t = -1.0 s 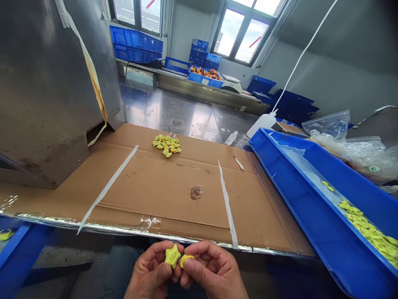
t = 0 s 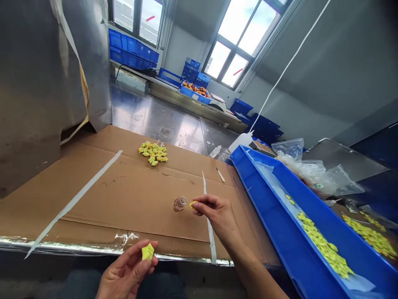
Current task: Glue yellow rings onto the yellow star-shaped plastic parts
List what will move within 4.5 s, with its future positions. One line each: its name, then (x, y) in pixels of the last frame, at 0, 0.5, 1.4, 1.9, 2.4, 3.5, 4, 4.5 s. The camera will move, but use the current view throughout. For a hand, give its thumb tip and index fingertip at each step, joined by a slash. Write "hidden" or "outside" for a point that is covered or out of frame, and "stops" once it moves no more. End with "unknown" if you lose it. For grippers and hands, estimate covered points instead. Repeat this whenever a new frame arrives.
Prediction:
yellow star-shaped plastic part: (147, 252) (148, 249) (148, 250) (149, 249) (152, 257) hidden hidden (154, 258)
small yellow ring: (193, 204) (183, 198) (184, 199) (190, 198) (190, 221) (184, 200) (183, 199) (192, 201)
left hand: (153, 256)/(149, 241) (147, 250)/(147, 239) (149, 249)/(147, 240) (150, 249)/(149, 237) (156, 254)/(155, 244) unknown
right hand: (194, 200)/(193, 201) (186, 196)/(181, 198) (186, 195)/(181, 198) (190, 194)/(191, 196) (192, 215)/(190, 218) (186, 196)/(183, 199) (186, 197)/(181, 201) (193, 197)/(193, 199)

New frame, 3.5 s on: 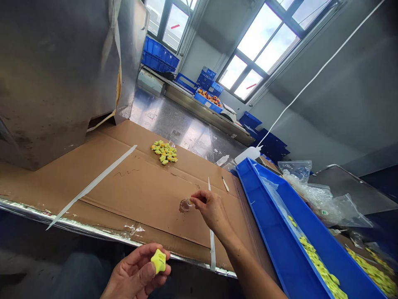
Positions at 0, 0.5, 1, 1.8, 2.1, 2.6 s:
yellow star-shaped plastic part: hidden hidden (164, 250) (164, 258) stops
small yellow ring: (191, 202) (190, 201) (204, 203) (174, 248) (172, 248) (170, 252)
right hand: (193, 198)/(190, 200) (193, 199)/(188, 202) (205, 199)/(204, 201) (172, 246)/(173, 244) (170, 249)/(171, 245) (170, 249)/(168, 251)

